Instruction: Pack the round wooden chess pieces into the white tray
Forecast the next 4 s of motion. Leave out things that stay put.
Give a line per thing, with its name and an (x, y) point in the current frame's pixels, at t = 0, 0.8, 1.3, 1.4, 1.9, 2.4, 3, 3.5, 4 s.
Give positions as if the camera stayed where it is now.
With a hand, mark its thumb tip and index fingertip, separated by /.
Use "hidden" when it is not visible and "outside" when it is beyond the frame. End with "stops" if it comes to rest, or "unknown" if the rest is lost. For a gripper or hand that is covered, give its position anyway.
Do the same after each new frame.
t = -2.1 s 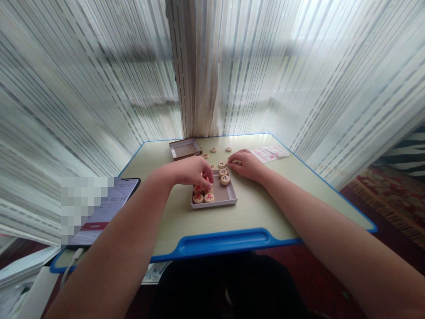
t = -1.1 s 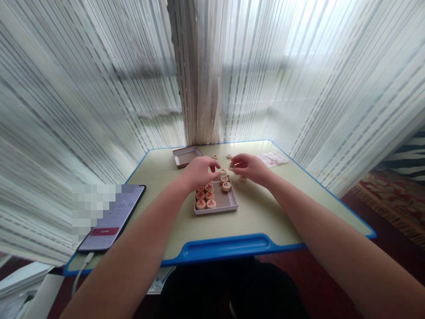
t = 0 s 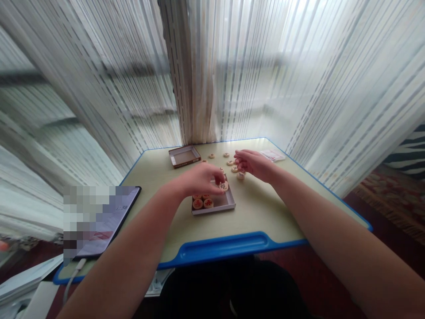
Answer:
round wooden chess piece with black character: (224, 186) (220, 198) (223, 197) (223, 197) (226, 193) stops
left hand: (223, 191)/(225, 185) (220, 200)/(221, 202) (223, 198)/(225, 198) (224, 198)/(224, 196) (226, 195)/(225, 196) (225, 194)/(224, 195) (225, 186)/(225, 187) (225, 186)/(224, 188) (224, 182)/(222, 183)
right hand: (233, 152)/(235, 157) (231, 153)/(234, 158) (229, 158)/(234, 160) (229, 158)/(234, 160) (230, 158)/(234, 160) (230, 159)/(233, 161) (229, 160)/(232, 161) (229, 160)/(233, 161) (239, 150)/(243, 152)

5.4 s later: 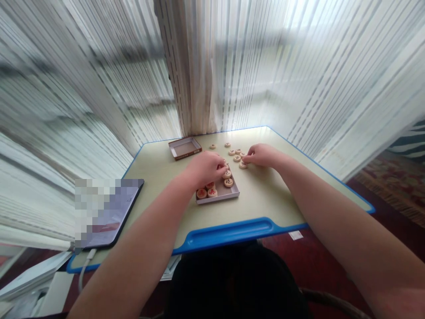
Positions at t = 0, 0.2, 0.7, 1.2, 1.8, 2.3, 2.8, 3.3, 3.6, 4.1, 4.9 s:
round wooden chess piece: (205, 153) (205, 153) (205, 153) (205, 153) (205, 153) (205, 153) (205, 153) (208, 153) (215, 158) (214, 152) (213, 162)
round wooden chess piece with black character: (243, 165) (243, 165) (243, 165) (242, 164) (241, 163) (235, 167) (238, 169) stops
round wooden chess piece with black character: hidden hidden hidden hidden hidden hidden hidden hidden hidden (250, 150) (228, 179)
left hand: (228, 168)/(222, 172) (223, 164)/(217, 168) (221, 151)/(212, 162) (213, 160)/(216, 162) (213, 160)/(215, 163) (213, 159)/(215, 163) (206, 152)/(208, 150) (214, 147)/(213, 155) (220, 149)/(218, 158) (217, 150)/(211, 159) (217, 162)/(214, 165)
right hand: (243, 160)/(248, 158) (243, 156)/(249, 156) (244, 153)/(248, 154) (244, 165)/(243, 162) (241, 167)/(239, 163) (235, 169)/(234, 167) (242, 157)/(240, 155) (246, 152)/(241, 148) (239, 152)/(236, 151) (246, 148)/(250, 146) (230, 177)/(228, 176)

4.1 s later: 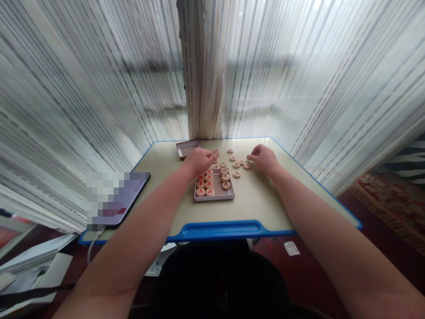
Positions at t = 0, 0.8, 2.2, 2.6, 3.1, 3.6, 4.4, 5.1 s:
round wooden chess piece: (215, 156) (214, 165) hidden hidden hidden hidden hidden hidden
round wooden chess piece with black character: (250, 159) (225, 182) stops
round wooden chess piece with black character: (230, 151) (230, 151) (230, 151) (230, 151) (230, 151) (230, 151) (230, 149) (236, 136)
left hand: (219, 155)/(213, 163) (218, 166)/(214, 168) (204, 163)/(214, 160) (210, 163)/(218, 163) (210, 160)/(212, 160) (215, 164)/(218, 166) stops
right hand: (246, 156)/(250, 155) (227, 180)/(225, 179) (236, 160)/(229, 159) (237, 159)/(230, 159) (249, 160)/(244, 157) (246, 161)/(241, 160) (232, 151)/(228, 150) (233, 139)/(234, 135)

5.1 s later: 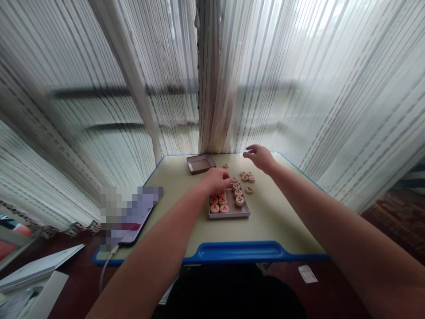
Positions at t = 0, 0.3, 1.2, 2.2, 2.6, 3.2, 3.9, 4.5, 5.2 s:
round wooden chess piece with black character: (250, 190) (250, 190) (250, 190) (250, 190) (250, 190) (250, 190) (249, 189) (243, 204) (239, 204)
round wooden chess piece with black character: (246, 152) (247, 169) (241, 203) (239, 205) (238, 205) (238, 206) (238, 206) hidden hidden
left hand: (229, 180)/(229, 182) (229, 183)/(228, 185) (228, 183)/(228, 182) (231, 189)/(233, 190) (235, 201)/(237, 199) (236, 200)/(238, 197) (236, 200)/(236, 198) (236, 199)/(237, 199) (235, 197)/(235, 195)
right hand: (244, 155)/(244, 151) (246, 169)/(242, 166) (243, 208)/(239, 209) (242, 206)/(237, 209) (249, 205)/(239, 210) (254, 178)/(256, 185) (252, 193)/(246, 189) (246, 207)/(243, 204) (243, 207)/(237, 203)

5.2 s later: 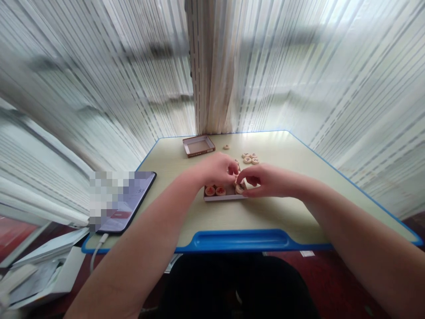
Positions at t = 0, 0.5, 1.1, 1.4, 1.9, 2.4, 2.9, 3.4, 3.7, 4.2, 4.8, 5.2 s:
left hand: (236, 181)/(237, 179) (231, 174)/(231, 176) (218, 158)/(219, 161) (224, 164)/(225, 166) (224, 166)/(225, 167) (221, 160)/(221, 162) (223, 168)/(220, 168) (227, 161)/(223, 166) (227, 161)/(224, 167) (235, 160)/(234, 161) (238, 162)/(237, 155) (239, 162)/(235, 156)
right hand: (246, 192)/(238, 188) (246, 192)/(237, 192) (247, 163)/(242, 164) (260, 154)/(253, 154) (257, 152)/(248, 152) (246, 157)/(242, 156) (244, 160)/(240, 160) (245, 155)/(241, 155) (237, 159)/(236, 153) (237, 163)/(237, 157) (235, 164)/(239, 154) (237, 162)/(240, 155)

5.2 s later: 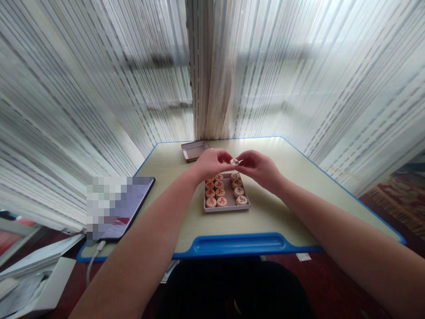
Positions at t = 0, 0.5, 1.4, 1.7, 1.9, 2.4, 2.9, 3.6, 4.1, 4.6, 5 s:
round wooden chess piece with black character: (234, 161) (228, 173) (227, 179) (227, 180) (227, 180) (227, 179) (227, 179) (227, 179) (227, 179) (227, 179) hidden
round wooden chess piece with black character: hidden (233, 167) (233, 167) (233, 167) (233, 167) (233, 167) (234, 166) (233, 161) (234, 160) (231, 177) (228, 180)
left hand: (237, 167)/(233, 162) (228, 178)/(226, 171) (229, 180)/(228, 174) (228, 180)/(227, 178) (228, 180)/(228, 179) (224, 166)/(223, 167) (220, 167)/(224, 169) (232, 159)/(230, 163) (235, 164)/(232, 161) (225, 162)/(223, 165) (226, 158)/(226, 160)
right hand: (235, 167)/(238, 161) (243, 161)/(241, 161) (243, 164)/(240, 165) (243, 165)/(240, 165) (243, 165)/(240, 165) (247, 161)/(243, 162) (239, 170)/(232, 169) (233, 166)/(235, 159) (233, 166)/(235, 160) (231, 176)/(229, 174) (229, 178)/(226, 176)

